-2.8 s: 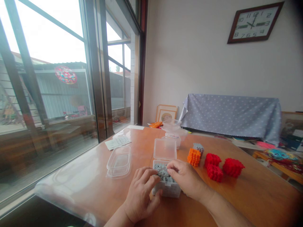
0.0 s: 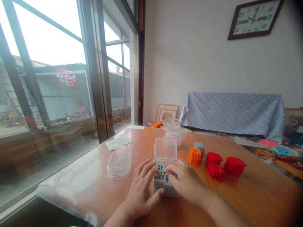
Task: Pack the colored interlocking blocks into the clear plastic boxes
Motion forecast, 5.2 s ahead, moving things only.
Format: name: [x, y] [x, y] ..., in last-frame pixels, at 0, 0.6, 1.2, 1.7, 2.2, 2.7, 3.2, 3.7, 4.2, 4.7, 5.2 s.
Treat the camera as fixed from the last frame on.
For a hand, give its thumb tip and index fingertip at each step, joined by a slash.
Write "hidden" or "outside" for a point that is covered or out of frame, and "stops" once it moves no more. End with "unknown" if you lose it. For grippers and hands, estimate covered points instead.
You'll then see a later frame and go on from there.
flat grey interlocking block: hidden hidden [189, 191] [189, 191] [188, 191] [175, 165] hidden hidden hidden hidden hidden
left hand: [161, 190]/[160, 174] [160, 190]/[160, 175] [158, 184]/[160, 176] [158, 185]/[160, 176] [157, 185]/[160, 177] [157, 185]/[159, 173] [157, 184]/[156, 168] [160, 187]/[151, 160] [162, 188]/[153, 160] [162, 188]/[154, 161] [162, 190]/[159, 163]
right hand: [173, 175]/[166, 175] [172, 177]/[167, 178] [179, 171]/[173, 171] [187, 170]/[182, 169] [192, 197]/[194, 193] [181, 171]/[181, 163] [170, 167]/[168, 158] [185, 161]/[181, 158] [186, 159]/[179, 151] [187, 164]/[176, 159] [177, 179]/[174, 168]

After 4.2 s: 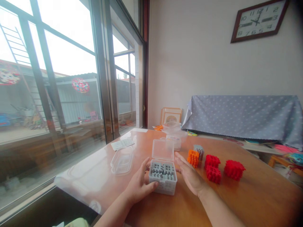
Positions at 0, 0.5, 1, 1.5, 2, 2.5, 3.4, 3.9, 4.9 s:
left hand: [156, 184]/[150, 159] [156, 184]/[150, 160] [156, 185]/[154, 162] [155, 184]/[148, 159] [156, 185]/[150, 160] [158, 188]/[156, 166] stops
right hand: [179, 158]/[175, 152] [178, 163]/[171, 159] [170, 176]/[168, 167] [177, 164]/[171, 157] [175, 167]/[171, 160] [172, 175]/[168, 167] [170, 183]/[166, 166] stops

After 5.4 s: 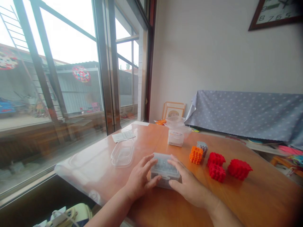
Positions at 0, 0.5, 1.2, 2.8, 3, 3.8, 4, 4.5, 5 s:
right hand: [173, 180]/[168, 162] [177, 174]/[177, 181] [170, 178]/[167, 182] [167, 178]/[167, 186] unknown

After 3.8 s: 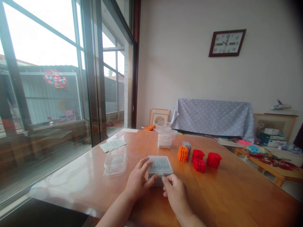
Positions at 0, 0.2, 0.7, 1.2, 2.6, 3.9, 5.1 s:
clear hinged plastic box of grey blocks: [160, 170] [160, 170] [160, 170] [160, 169] [168, 171] [244, 178] [225, 153]
right hand: [164, 175]/[164, 183] [164, 175]/[164, 183] [167, 179]/[172, 182] [167, 176]/[168, 171] [171, 181]/[181, 163] [238, 184]/[252, 173] [230, 151]/[235, 151]

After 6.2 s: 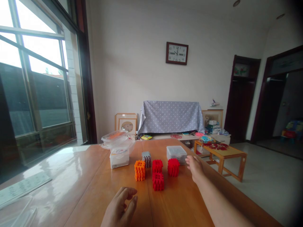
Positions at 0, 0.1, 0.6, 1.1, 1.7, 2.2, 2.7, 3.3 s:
left hand: [137, 197]/[137, 195] [136, 197]/[137, 194] [135, 200]/[139, 197] [135, 203]/[140, 200] [138, 202]/[141, 200] [142, 195]/[143, 193] unknown
right hand: [189, 156]/[186, 156] [187, 162]/[185, 160] [181, 177]/[177, 165] [178, 176]/[173, 164] [177, 177]/[173, 166] [180, 173]/[179, 175] [164, 167]/[161, 167] [160, 162]/[158, 163]

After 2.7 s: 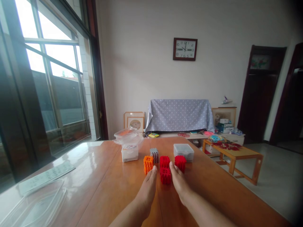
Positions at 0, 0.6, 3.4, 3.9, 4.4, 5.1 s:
red interlocking block cube: [166, 176] [165, 177] [124, 199] [118, 198] stops
red interlocking block cube: [165, 163] [164, 162] [126, 177] [122, 174] [120, 176] [121, 176]
right hand: [171, 162]/[169, 162] [167, 157]/[165, 159] [125, 178]/[126, 179] [122, 174]/[126, 171] [124, 172]/[124, 172] [126, 170]/[125, 173]

